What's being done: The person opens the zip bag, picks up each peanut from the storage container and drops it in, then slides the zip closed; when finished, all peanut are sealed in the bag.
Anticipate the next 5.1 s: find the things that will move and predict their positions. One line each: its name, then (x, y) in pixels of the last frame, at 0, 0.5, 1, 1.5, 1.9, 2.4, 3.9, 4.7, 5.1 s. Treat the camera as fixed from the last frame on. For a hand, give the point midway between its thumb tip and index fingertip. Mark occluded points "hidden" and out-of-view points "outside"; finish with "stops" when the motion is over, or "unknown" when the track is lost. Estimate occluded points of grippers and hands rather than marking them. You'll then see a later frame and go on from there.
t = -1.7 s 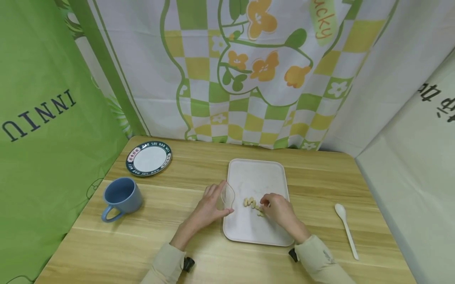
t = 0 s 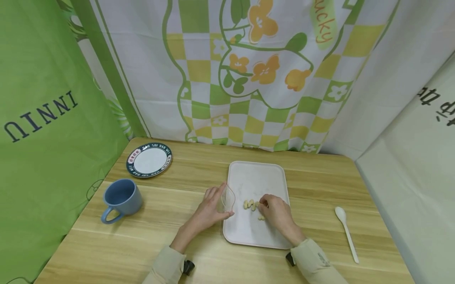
peanut in shell: (257, 204) (255, 198) (251, 195) (247, 194) (242, 195) (237, 197) hidden hidden hidden
right hand: (262, 204) (260, 198) (257, 195) (252, 193) (247, 194) (242, 196) (258, 198) (265, 216) (265, 218)

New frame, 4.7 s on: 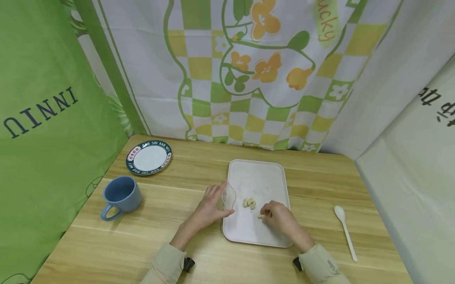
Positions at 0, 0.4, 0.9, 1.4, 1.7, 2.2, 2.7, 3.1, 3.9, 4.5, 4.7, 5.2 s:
peanut in shell: (261, 216) (261, 216) (262, 216) (262, 211) (261, 207) (256, 200) (251, 197) (245, 196) (237, 199) hidden hidden hidden
right hand: (265, 215) (265, 216) (264, 216) (264, 210) (264, 207) (258, 199) (254, 196) (249, 195) (240, 197) (237, 200) (239, 199) (256, 198)

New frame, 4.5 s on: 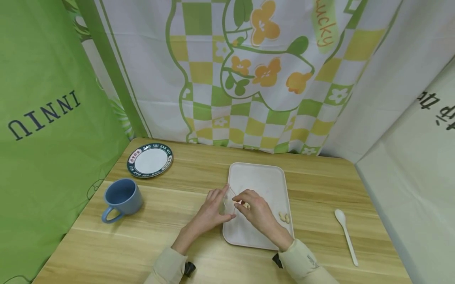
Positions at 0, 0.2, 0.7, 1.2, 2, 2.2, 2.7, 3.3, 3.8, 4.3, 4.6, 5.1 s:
peanut in shell: (253, 208) (253, 208) (253, 208) (253, 208) (253, 208) (253, 208) (253, 208) (253, 207) (254, 206) (254, 204) (253, 201) (247, 198)
right hand: (237, 202) (239, 202) (256, 201) (257, 206) (255, 206) (255, 206) (256, 207) (257, 207) (258, 206) (258, 202) (257, 199) (251, 196)

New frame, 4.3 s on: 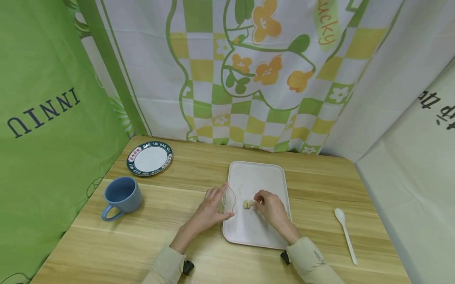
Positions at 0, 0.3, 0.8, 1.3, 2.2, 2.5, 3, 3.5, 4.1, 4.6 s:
peanut in shell: (255, 203) (253, 200) (247, 196) (239, 197) (233, 203) hidden hidden hidden hidden hidden
right hand: (258, 201) (257, 198) (251, 195) (243, 196) (237, 201) (237, 202) (247, 197) (257, 202) (254, 203) (254, 206)

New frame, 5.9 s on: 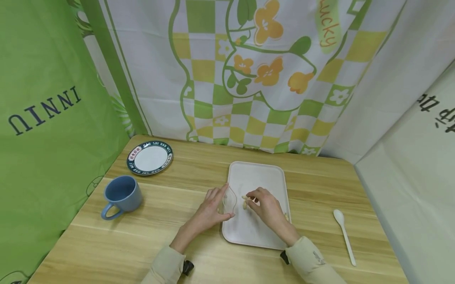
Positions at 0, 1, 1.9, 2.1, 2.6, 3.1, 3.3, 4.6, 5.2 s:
peanut in shell: (245, 197) (238, 196) (233, 200) (232, 201) hidden hidden hidden hidden hidden
right hand: (249, 199) (243, 197) (239, 200) (238, 201) (240, 197) (250, 196) (247, 199) (249, 207) (251, 201)

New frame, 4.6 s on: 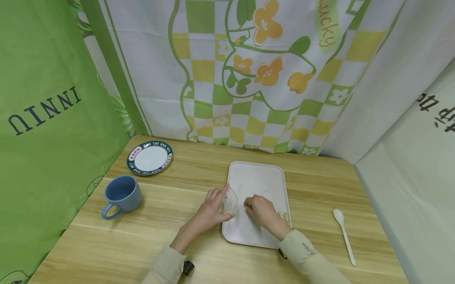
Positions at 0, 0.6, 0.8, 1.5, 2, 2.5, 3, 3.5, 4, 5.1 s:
peanut in shell: (246, 205) (249, 201) (249, 199) (245, 190) (238, 195) (234, 201) hidden hidden hidden hidden
right hand: (249, 206) (250, 201) (249, 198) (249, 191) (245, 196) (239, 202) (242, 200) (274, 193) (283, 208) (280, 211)

